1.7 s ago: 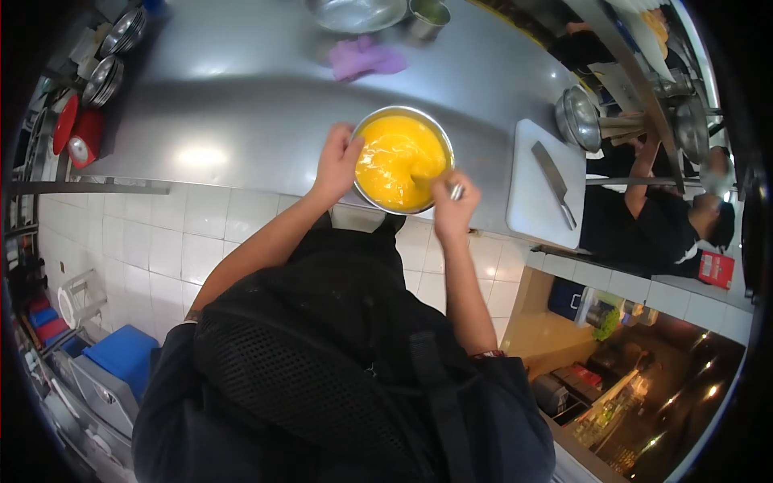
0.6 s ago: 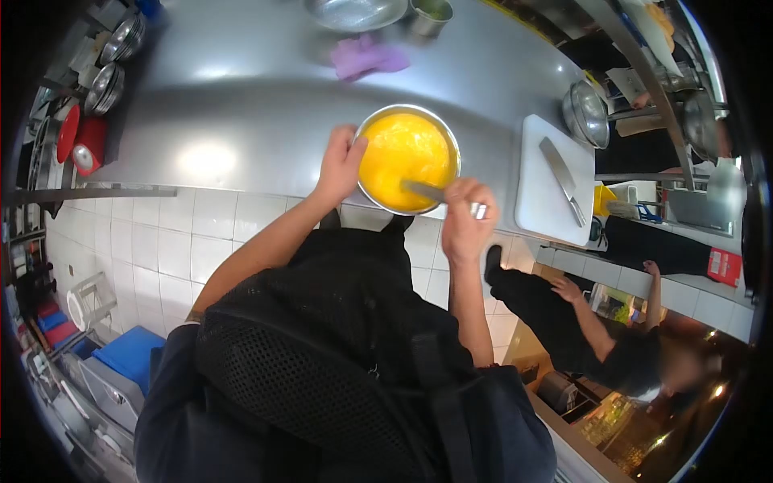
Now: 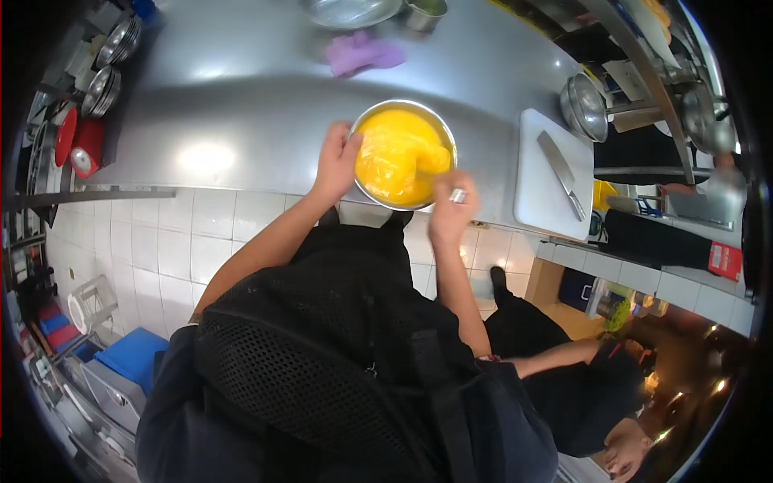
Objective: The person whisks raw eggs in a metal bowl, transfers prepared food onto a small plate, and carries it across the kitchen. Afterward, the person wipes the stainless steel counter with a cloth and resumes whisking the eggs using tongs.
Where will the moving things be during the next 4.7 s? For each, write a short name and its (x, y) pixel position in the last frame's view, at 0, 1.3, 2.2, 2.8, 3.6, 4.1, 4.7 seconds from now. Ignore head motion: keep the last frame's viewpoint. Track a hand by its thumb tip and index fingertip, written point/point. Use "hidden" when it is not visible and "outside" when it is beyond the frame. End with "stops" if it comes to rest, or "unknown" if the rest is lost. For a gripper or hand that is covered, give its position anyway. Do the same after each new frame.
metal tongs: (440, 185) (425, 192) (432, 188) (446, 181) (448, 164) (446, 159) (430, 158)
right hand: (440, 182)/(450, 201) (429, 181)/(436, 197) (446, 179)/(448, 190) (466, 172)/(466, 188) (460, 161)/(460, 175) (454, 154)/(455, 161) (433, 146)/(442, 155)

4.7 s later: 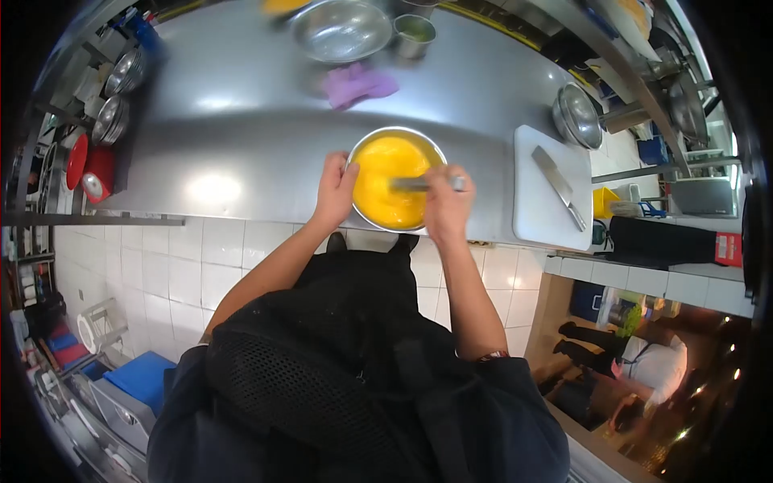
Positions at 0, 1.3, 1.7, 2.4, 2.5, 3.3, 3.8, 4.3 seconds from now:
metal tongs: (423, 184) (423, 165) (407, 186) (437, 202) (436, 208) (447, 196) (436, 206) (430, 213)
left hand: (355, 164)/(352, 158) (355, 168)/(352, 161) (356, 164)/(353, 158) (355, 164)/(353, 157) (356, 164)/(353, 157) (353, 168)/(351, 163) (339, 160)/(341, 157) (354, 80)/(356, 69)
right hand: (426, 172)/(434, 180) (418, 158)/(421, 168) (411, 173)/(417, 184) (449, 192)/(452, 203) (450, 197)/(451, 207) (456, 196)/(461, 216) (446, 195)/(453, 214) (440, 204)/(444, 219)

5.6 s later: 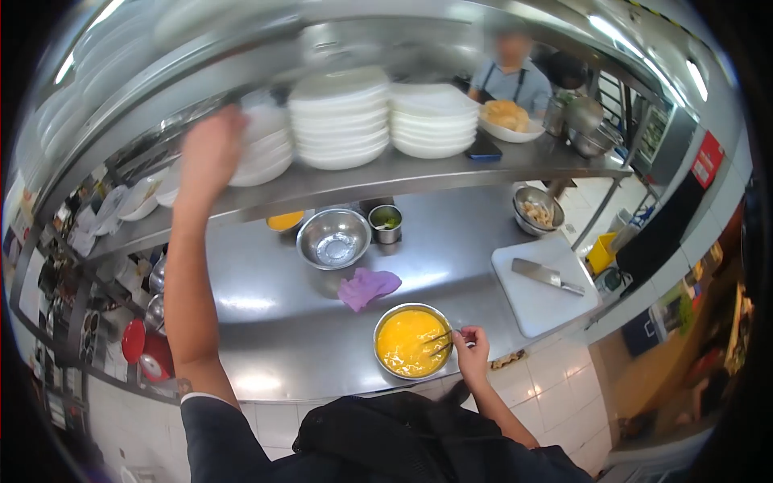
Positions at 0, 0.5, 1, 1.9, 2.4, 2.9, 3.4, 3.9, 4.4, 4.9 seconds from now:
small white square plate: (254, 121) (256, 190) (463, 268) (480, 281) stops
perforated metal strainer bowl: (537, 209) (537, 209) (537, 209) (537, 211) (537, 199) (494, 253) (497, 236) (543, 204) (538, 204) (532, 214)
fried food strips: (537, 213) (537, 213) (537, 213) (539, 213) (539, 203) (486, 267) (481, 280) stops
left hand: (244, 119)/(236, 120) (227, 251)/(230, 237) (466, 276)/(462, 277) (494, 312)/(493, 299) (484, 333)/(481, 326) (457, 268)/(443, 268) (458, 265)/(450, 269) (458, 259)/(448, 256) (451, 307)/(446, 303) (458, 299)/(450, 297)
right hand: (454, 335)/(462, 331) (494, 330)/(498, 330) (569, 310)/(550, 296) (554, 222)/(554, 225) (560, 211)/(563, 210) (525, 264)/(529, 264) (530, 251)/(534, 252) (561, 214)/(560, 211) (553, 209)/(554, 210) (557, 241)/(558, 245)

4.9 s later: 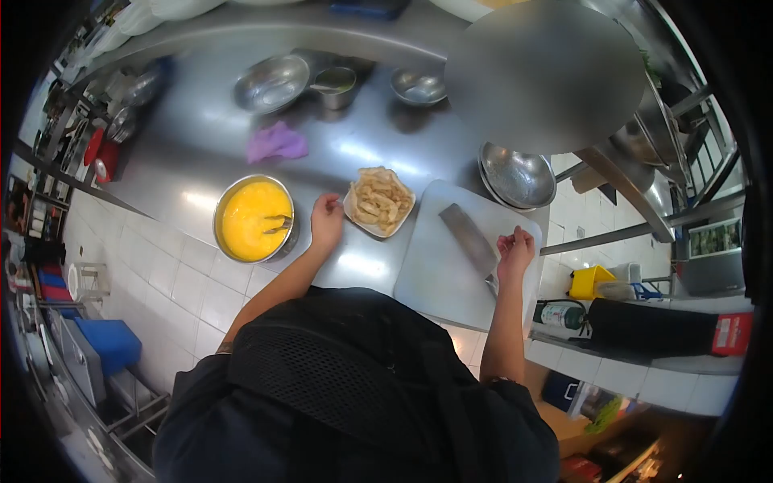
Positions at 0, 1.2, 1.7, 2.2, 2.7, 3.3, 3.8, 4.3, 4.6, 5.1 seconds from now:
small white square plate: (379, 203) (289, 317) (160, 325) (114, 302) (81, 327) (47, 269) (45, 268) (28, 257) (26, 258) (27, 277)
fried food strips: (379, 199) (285, 316) (155, 325) (110, 301) (78, 327) (45, 269) (43, 268) (27, 257) (25, 258) (26, 276)
left hand: (344, 204)/(339, 197) (263, 321)/(271, 321) (159, 342)/(165, 339) (119, 322)/(123, 317) (90, 342)/(91, 338) (53, 281)/(54, 278) (49, 279)/(51, 276) (33, 263)/(34, 262) (31, 264)/(31, 263) (31, 282)/(31, 280)
right hand: (520, 226)/(519, 232) (359, 253)/(362, 251) (242, 217)/(246, 198) (115, 186)/(115, 176) (105, 244)/(108, 244) (101, 228)/(101, 229) (51, 212)/(51, 213) (70, 206)/(71, 207) (59, 198)/(59, 199) (49, 206)/(50, 207)

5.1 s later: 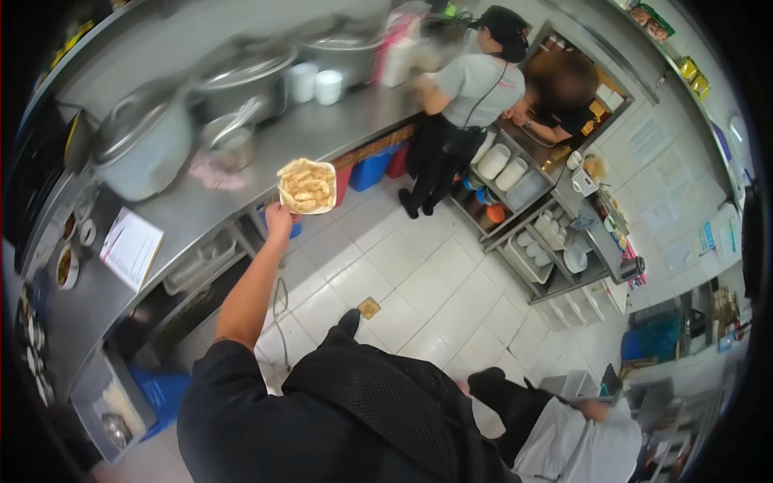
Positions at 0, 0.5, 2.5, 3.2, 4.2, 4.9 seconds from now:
small white square plate: (307, 187) (344, 122) hidden hidden hidden hidden
fried food strips: (306, 186) (343, 121) hidden hidden hidden hidden
left hand: (288, 204)/(295, 204) (341, 138)/(338, 138) outside outside unknown
right hand: (452, 375)/(450, 374) (453, 381)/(452, 380) (184, 464)/(185, 462) unknown

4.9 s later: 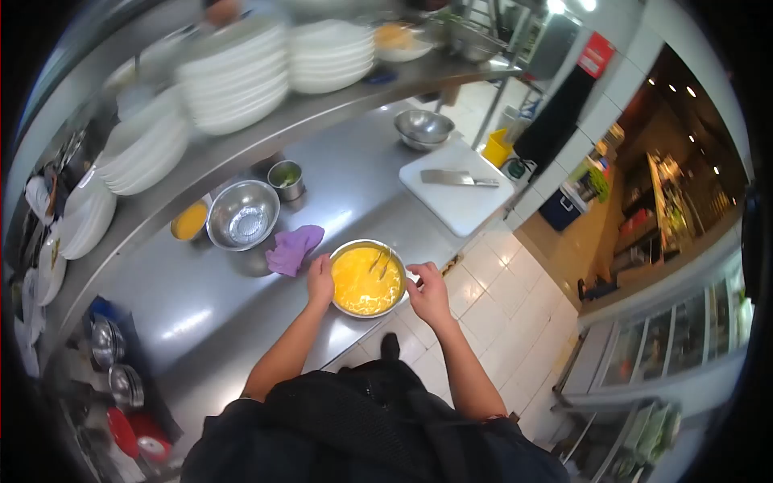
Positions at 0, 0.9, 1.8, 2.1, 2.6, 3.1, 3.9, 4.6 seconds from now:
purple cloth: (294, 249) (342, 222) (317, 202) (332, 175) (418, 252) (318, 232) (282, 271) (282, 276)
left hand: (325, 257)/(328, 254) (343, 224)/(356, 212) (321, 190)/(313, 183) (339, 165)/(335, 157) (414, 258)/(433, 267) (316, 239)/(329, 227) (283, 275)/(278, 259) (287, 279)/(280, 263)
right hand: (408, 279)/(410, 268) (462, 282)/(464, 275) (480, 353)/(479, 354) (481, 386)/(480, 387) (475, 322)/(474, 323) (462, 322)/(460, 324) (395, 252)/(398, 246) (385, 253)/(376, 255)

